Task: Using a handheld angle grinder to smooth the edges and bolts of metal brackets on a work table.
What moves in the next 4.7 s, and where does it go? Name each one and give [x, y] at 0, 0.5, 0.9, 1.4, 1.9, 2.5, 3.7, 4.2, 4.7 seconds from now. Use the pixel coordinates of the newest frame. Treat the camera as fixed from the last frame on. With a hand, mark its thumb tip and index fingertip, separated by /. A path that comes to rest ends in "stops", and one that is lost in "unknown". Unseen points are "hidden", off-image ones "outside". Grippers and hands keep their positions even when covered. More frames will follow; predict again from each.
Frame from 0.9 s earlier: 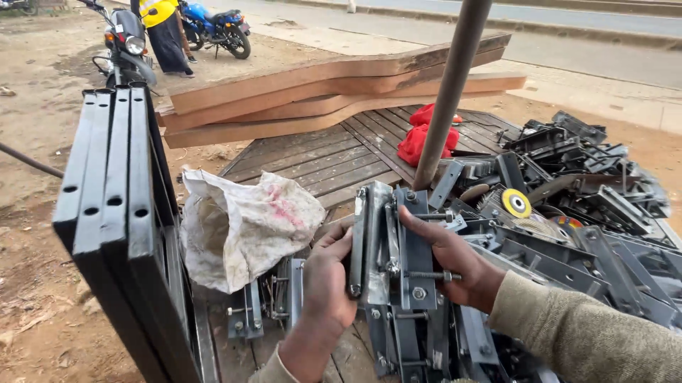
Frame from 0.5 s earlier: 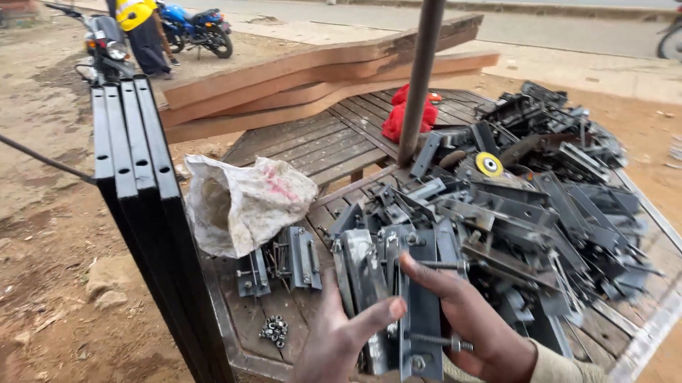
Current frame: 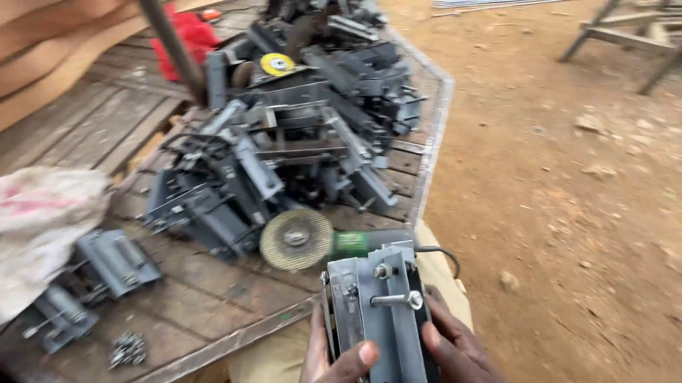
bunch of grey metal brackets: [375, 314] [533, 301] [570, 313] [546, 308] [559, 275] [540, 264] [501, 246] stops
left hand: [367, 348]/[351, 283] [569, 279]/[526, 259] [621, 303]/[561, 280] [557, 291]/[535, 289] [571, 271]/[557, 253] [541, 267]/[528, 254] [514, 276]/[511, 269] [525, 245]/[523, 248] [518, 291]/[517, 292]
right hand: [427, 329]/[392, 295] [582, 312]/[527, 278] [590, 349]/[587, 345] [566, 314]/[542, 294] [567, 281]/[554, 268] [551, 253]/[544, 251] [523, 259]/[528, 263] [523, 249]/[515, 248] [516, 239]/[505, 240]

